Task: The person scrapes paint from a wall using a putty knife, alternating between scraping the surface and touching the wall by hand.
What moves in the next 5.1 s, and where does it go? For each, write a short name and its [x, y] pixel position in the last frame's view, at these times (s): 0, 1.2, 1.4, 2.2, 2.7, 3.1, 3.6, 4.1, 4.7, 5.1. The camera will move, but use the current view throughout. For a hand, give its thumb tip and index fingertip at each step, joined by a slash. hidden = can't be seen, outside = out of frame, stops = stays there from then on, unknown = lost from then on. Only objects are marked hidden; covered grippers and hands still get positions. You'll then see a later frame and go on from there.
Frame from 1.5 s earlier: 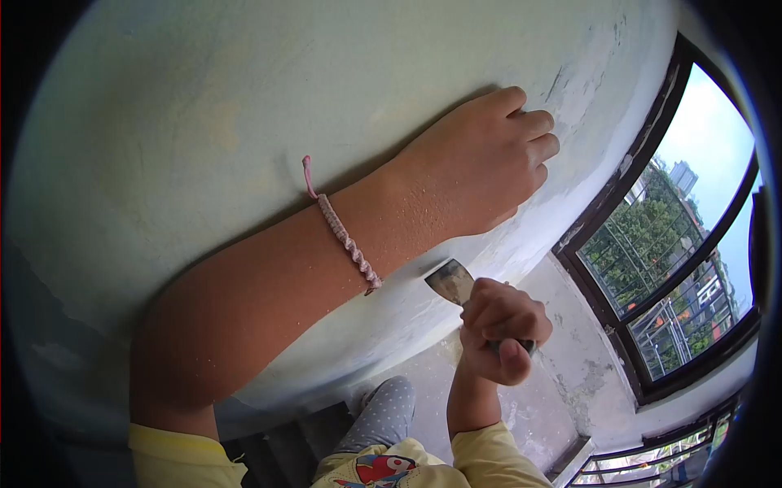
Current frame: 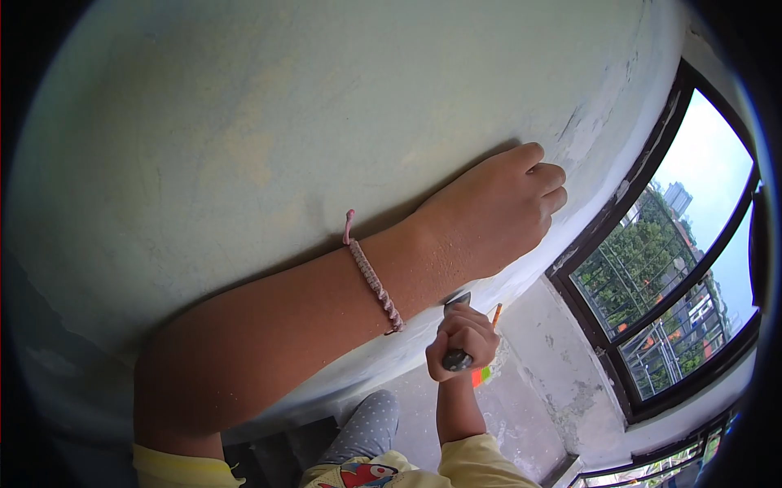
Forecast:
metal putty knife with dark handle: [457, 320] [523, 350] [495, 312] [526, 296] [551, 279] [571, 274] [542, 266] [570, 272] [563, 279] [570, 280]
left hand: [513, 222]/[505, 216] [509, 229]/[511, 224] [509, 229]/[512, 220] [516, 225]/[515, 219] [514, 213]/[509, 209] [516, 214]/[515, 207] [519, 213]/[521, 205] [517, 212]/[518, 206] [517, 213]/[520, 206] [521, 221]/[534, 208]
right hand: [442, 323]/[458, 343] [547, 400]/[543, 403] [496, 332]/[510, 349] [550, 307]/[556, 322] [590, 278]/[591, 295] [616, 261]/[612, 288] [569, 240]/[578, 267] [610, 260]/[610, 288] [604, 265]/[602, 291] [603, 267]/[603, 291]

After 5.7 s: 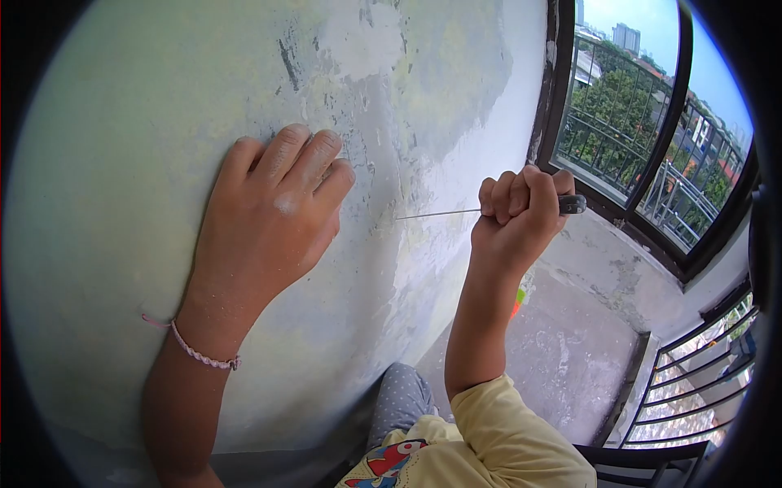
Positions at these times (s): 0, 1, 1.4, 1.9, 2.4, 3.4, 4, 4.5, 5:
metal putty knife with dark handle: [483, 210] [445, 221] [403, 248] [390, 252] [363, 268] [370, 263] [368, 256] [400, 286] [390, 252]
left hand: [325, 197]/[334, 166] [318, 199]/[329, 170] [315, 197]/[324, 173] [313, 207]/[317, 188] [311, 205]/[309, 196] [315, 207]/[308, 205] [323, 211]/[315, 209] [316, 210]/[314, 198] [318, 214]/[314, 201]
right hand: [525, 170]/[544, 201] [490, 174]/[509, 210] [436, 228]/[463, 261] [407, 260]/[440, 281] [362, 289]/[396, 311] [384, 265]/[423, 278] [360, 248]/[400, 267] [432, 309]/[473, 324] [398, 245]/[431, 261]

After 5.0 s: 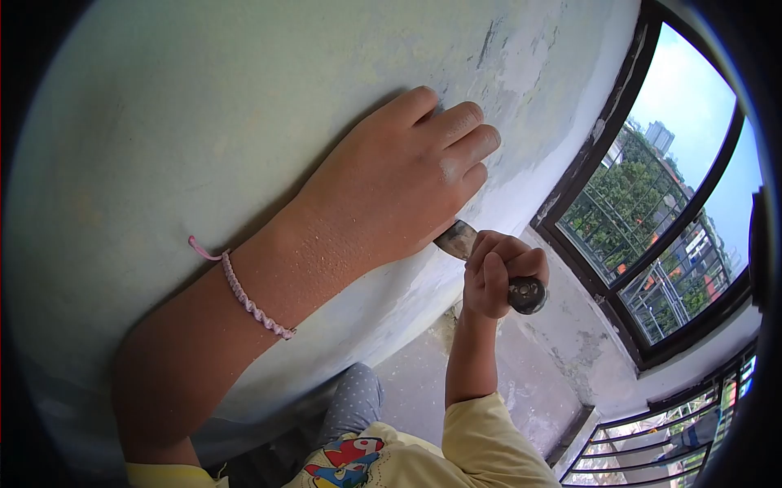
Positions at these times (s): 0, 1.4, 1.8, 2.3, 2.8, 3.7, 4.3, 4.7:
metal putty knife with dark handle: [474, 251] [471, 250] [472, 261] [464, 254] [454, 268] [448, 256] [459, 256] [485, 236]
left hand: [436, 189]/[444, 175] [429, 187]/[440, 171] [432, 182]/[436, 170] [429, 188]/[435, 174] [441, 171]/[430, 173] [429, 180]/[431, 173] stops
right hand: [488, 248]/[506, 272] [480, 249]/[499, 270] [478, 259]/[494, 280] [473, 248]/[491, 272] [467, 265]/[485, 287] [440, 231]/[456, 251] [468, 257]/[488, 280] [513, 214]/[530, 234]

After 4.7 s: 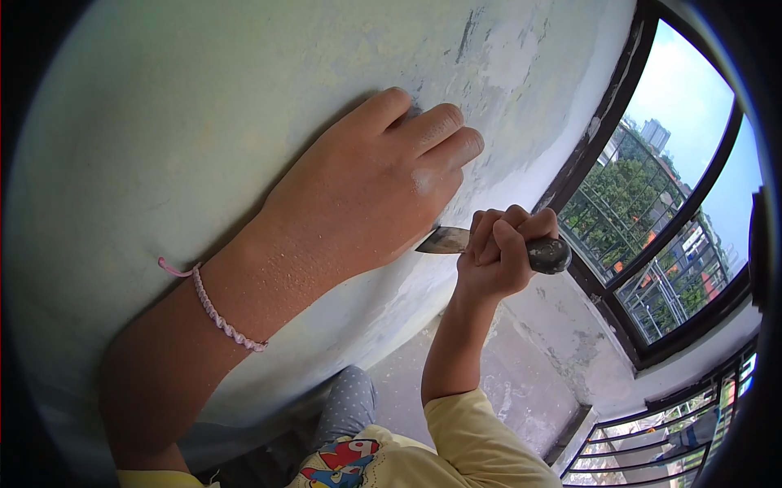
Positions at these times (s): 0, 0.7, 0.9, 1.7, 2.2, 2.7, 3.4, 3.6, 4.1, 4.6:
metal putty knife with dark handle: [470, 243] [504, 242] [498, 238] [516, 254] [505, 238] [533, 252] [485, 233] [536, 253] [477, 236] [513, 248]
left hand: [407, 185]/[412, 174] [415, 186]/[421, 172] [420, 186]/[424, 171] [424, 189]/[438, 168] [418, 187]/[431, 168] stops
right hand: [501, 220]/[519, 241] [547, 222]/[555, 244] [533, 215]/[543, 238] [555, 240]/[562, 258] [544, 219]/[552, 240] [572, 234]/[577, 255] [516, 199]/[529, 220] [586, 240]/[589, 261] [499, 204]/[515, 222] [553, 234]/[561, 254]

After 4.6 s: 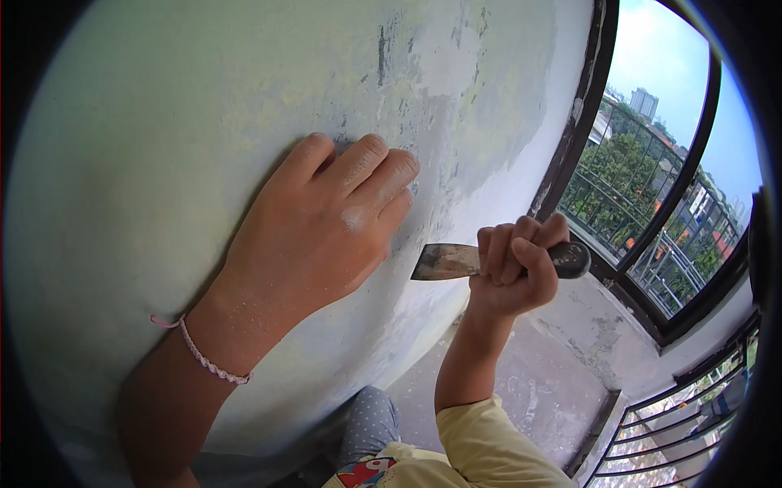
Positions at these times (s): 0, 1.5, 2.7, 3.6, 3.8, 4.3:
metal putty knife with dark handle: [481, 260] [481, 247] [492, 249] [487, 291] [467, 341] [535, 413]
left hand: [368, 214]/[373, 194] [369, 210]/[382, 189] [372, 213]/[385, 187] [366, 215]/[393, 179] [369, 228]/[423, 169] [391, 354]/[408, 311]
right hand: [523, 238]/[537, 257] [523, 209]/[537, 235] [528, 220]/[538, 244] [532, 255]/[533, 285] [503, 294]/[500, 320] [566, 374]/[557, 392]

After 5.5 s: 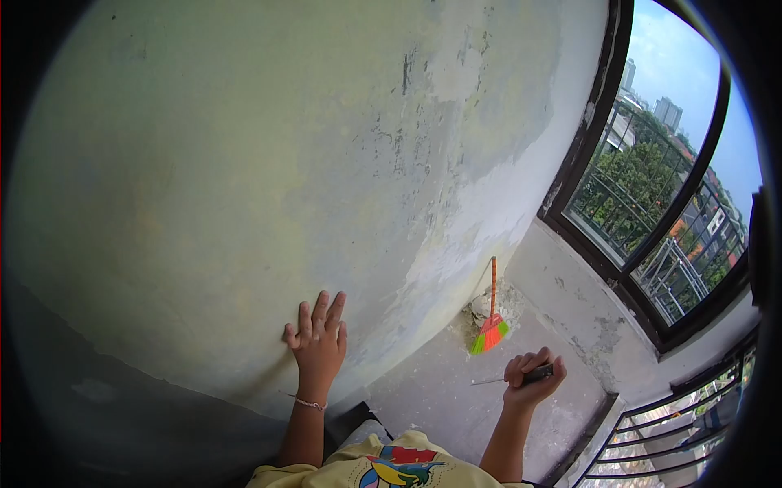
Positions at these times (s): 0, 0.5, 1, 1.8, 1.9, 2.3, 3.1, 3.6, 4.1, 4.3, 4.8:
metal putty knife with dark handle: [510, 379] [415, 325] [375, 281] [386, 248] [394, 253] [409, 277] [425, 263] [441, 270] [407, 339] [395, 370] [394, 368]
left hand: [343, 325]/[344, 296] [336, 344]/[341, 333] [298, 371]/[305, 364] [286, 371]/[288, 362] [286, 368]/[288, 358] [286, 370]/[287, 359] [288, 370]/[289, 359] [293, 369]/[293, 362] [344, 378]/[347, 369] [366, 371]/[368, 345] [402, 354]/[410, 349]
right hand: [566, 355]/[533, 371] [445, 377]/[447, 375] [383, 308]/[403, 318] [380, 248]/[397, 260] [408, 269]/[420, 278] [435, 316]/[445, 318] [445, 291]/[452, 293] [475, 297]/[478, 298] [425, 296]/[424, 319] [409, 322]/[403, 336] [417, 331]/[414, 330]

